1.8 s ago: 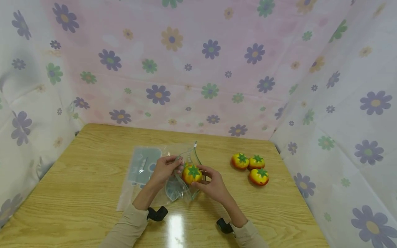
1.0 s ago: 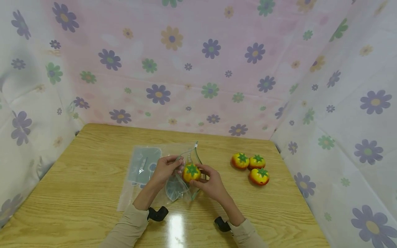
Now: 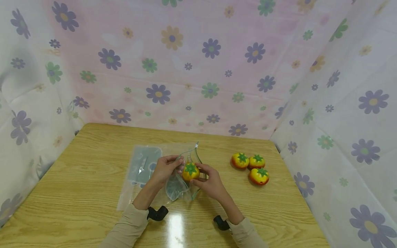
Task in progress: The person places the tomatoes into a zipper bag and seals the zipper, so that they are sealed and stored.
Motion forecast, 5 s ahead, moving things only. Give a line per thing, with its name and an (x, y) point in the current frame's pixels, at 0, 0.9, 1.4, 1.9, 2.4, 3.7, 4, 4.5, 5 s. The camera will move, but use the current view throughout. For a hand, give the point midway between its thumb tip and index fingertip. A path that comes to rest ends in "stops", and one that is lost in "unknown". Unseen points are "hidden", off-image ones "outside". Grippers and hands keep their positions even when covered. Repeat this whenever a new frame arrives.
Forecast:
right hand: (196, 173) (195, 172) (195, 171) (194, 170) (194, 170) (190, 170) (189, 170) (200, 167) (220, 161)

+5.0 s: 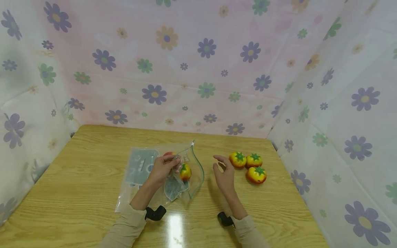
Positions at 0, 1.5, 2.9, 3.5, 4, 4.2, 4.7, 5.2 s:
yellow-red tomato: (238, 160) (235, 159) (232, 158) (231, 158) (231, 158) (230, 158) (228, 159) (224, 162)
right hand: (218, 161) (242, 156) (238, 157) (237, 157) (236, 157) (236, 157) (234, 159) (230, 162)

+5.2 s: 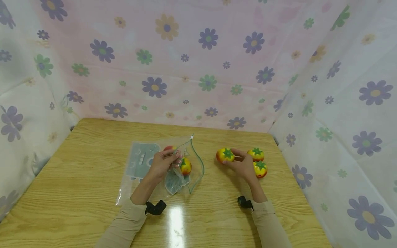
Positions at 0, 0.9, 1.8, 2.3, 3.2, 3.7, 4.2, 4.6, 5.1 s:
yellow-red tomato: (225, 156) (216, 161) (208, 166) (200, 170) (197, 168) (196, 167) (194, 166) (193, 166) (191, 165)
right hand: (231, 156) (223, 161) (214, 166) (206, 170) (202, 166) (200, 166) stops

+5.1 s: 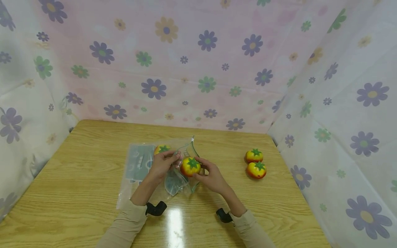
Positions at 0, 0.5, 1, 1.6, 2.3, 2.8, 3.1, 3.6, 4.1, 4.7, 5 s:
yellow-red tomato: (163, 152) (162, 151) (161, 151) (159, 151) (158, 150) (157, 150) stops
yellow-red tomato: (190, 167) (190, 167) (189, 167) (188, 166) (187, 165) (185, 164) (185, 165) (183, 166) (182, 167) stops
right hand: (197, 167) (197, 167) (195, 167) (195, 167) (192, 165) (191, 166) (190, 165) stops

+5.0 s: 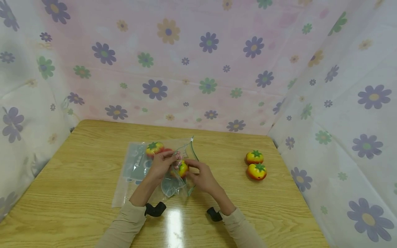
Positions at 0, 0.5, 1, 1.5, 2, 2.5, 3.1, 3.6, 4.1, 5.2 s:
yellow-red tomato: (257, 172) (257, 172) (257, 172) (257, 172) (257, 171) (256, 171) (257, 171) (255, 169) (251, 169) (230, 173)
right hand: (188, 167) (206, 163) (228, 160) (254, 160) (263, 167) (261, 169) (262, 169) (260, 169) (256, 168) (236, 172)

